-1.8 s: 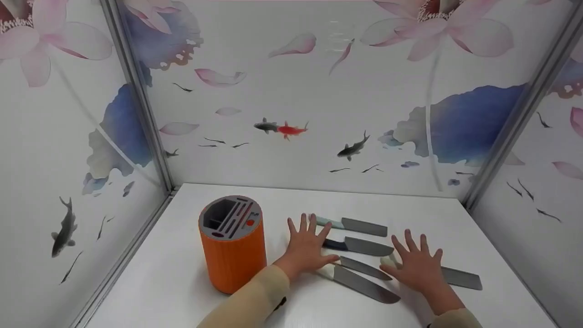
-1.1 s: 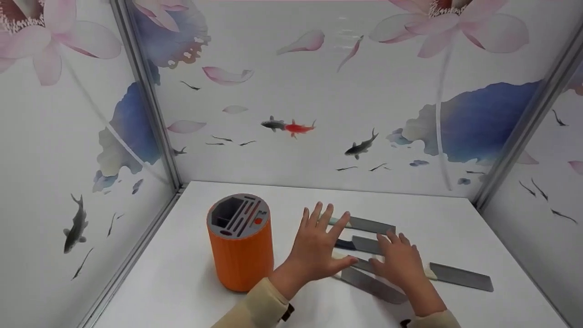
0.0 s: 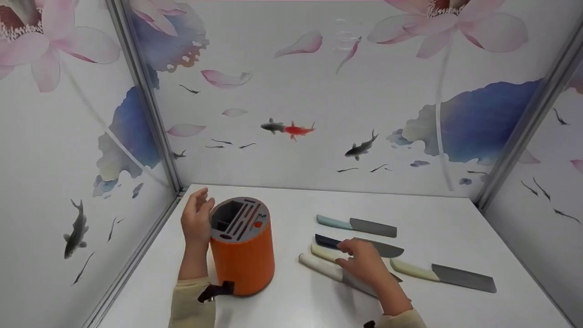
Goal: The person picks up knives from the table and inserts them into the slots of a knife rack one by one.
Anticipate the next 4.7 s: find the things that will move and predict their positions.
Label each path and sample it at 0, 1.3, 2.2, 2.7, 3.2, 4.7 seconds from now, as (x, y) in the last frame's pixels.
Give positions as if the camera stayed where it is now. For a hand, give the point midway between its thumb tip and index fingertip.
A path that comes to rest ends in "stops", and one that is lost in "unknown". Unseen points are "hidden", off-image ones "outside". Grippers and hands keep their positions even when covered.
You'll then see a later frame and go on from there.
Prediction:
white-handled chef's knife: (344, 276) (353, 279) (360, 286) (361, 289) (351, 285) (350, 255)
left hand: (215, 194) (237, 210) stops
right hand: (341, 255) (325, 272) (331, 280) (331, 280) (325, 275) (351, 237)

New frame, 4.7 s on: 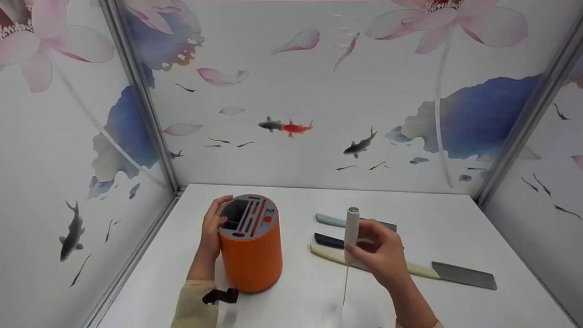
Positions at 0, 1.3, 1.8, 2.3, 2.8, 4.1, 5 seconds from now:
white-handled chef's knife: (349, 255) (339, 266) (328, 272) (320, 275) (318, 275) (314, 276) (293, 261)
left hand: (235, 209) (245, 214) (301, 237) (317, 244) (317, 245) (320, 242) (297, 233)
right hand: (350, 236) (340, 245) (326, 252) (316, 257) (314, 258) (313, 259) (322, 225)

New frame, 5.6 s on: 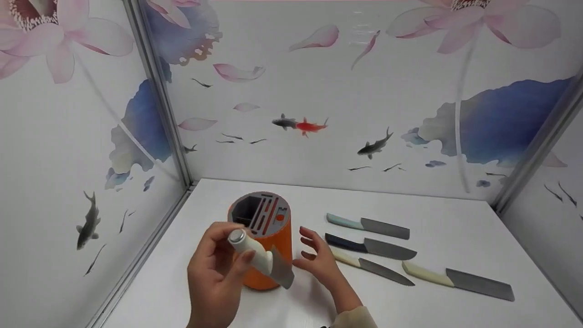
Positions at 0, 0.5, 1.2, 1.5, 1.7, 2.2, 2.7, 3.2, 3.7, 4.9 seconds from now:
white-handled chef's knife: (268, 262) (249, 257) (236, 218) (236, 214) (239, 213) (238, 202) (249, 176) (244, 167) (245, 159) (258, 187)
left hand: (254, 235) (221, 245) (207, 219) (215, 214) (221, 210) (221, 191) (235, 149) (233, 126) (234, 117) (260, 153)
right hand: (300, 242) (285, 246) stops

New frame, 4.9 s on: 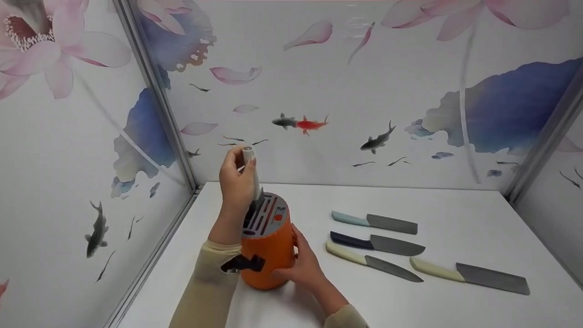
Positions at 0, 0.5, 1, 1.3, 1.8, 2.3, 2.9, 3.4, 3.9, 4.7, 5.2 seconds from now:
left hand: (257, 155) (261, 166) (264, 163) (260, 164) (238, 175) (234, 197) (247, 217) (254, 222) stops
right hand: (285, 244) (287, 244) (286, 244) (286, 244) (287, 245) (287, 244) (287, 244) (288, 243) (296, 246) (374, 249) (430, 267)

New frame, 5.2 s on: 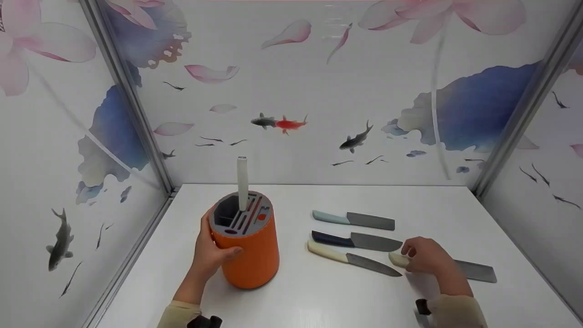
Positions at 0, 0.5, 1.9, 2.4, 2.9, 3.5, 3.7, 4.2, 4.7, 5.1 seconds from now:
cream-handled cleaver: (441, 266) (444, 267) (418, 263) (386, 268) (379, 253) (389, 254) (390, 253) (396, 247) (365, 230) (351, 211)
right hand: (407, 261) (410, 264) (395, 255) (379, 254) (391, 229) (400, 230) (401, 230) (408, 224) (383, 210) (371, 197)

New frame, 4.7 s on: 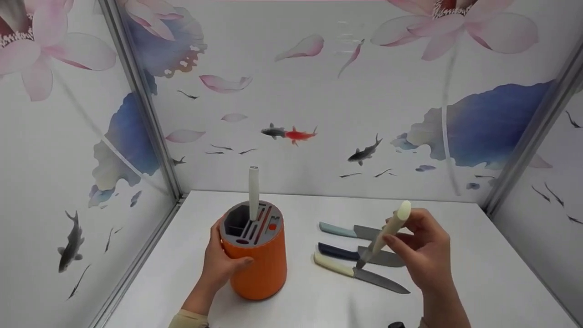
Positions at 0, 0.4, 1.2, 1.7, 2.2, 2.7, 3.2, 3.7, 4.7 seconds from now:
cream-handled cleaver: (375, 246) (363, 227) (331, 204) (321, 191) (317, 193) (304, 198) (291, 204) (281, 212) (272, 214)
right hand: (394, 225) (381, 212) (351, 187) (340, 178) (338, 184) (324, 191) (305, 197) (292, 199) (280, 202)

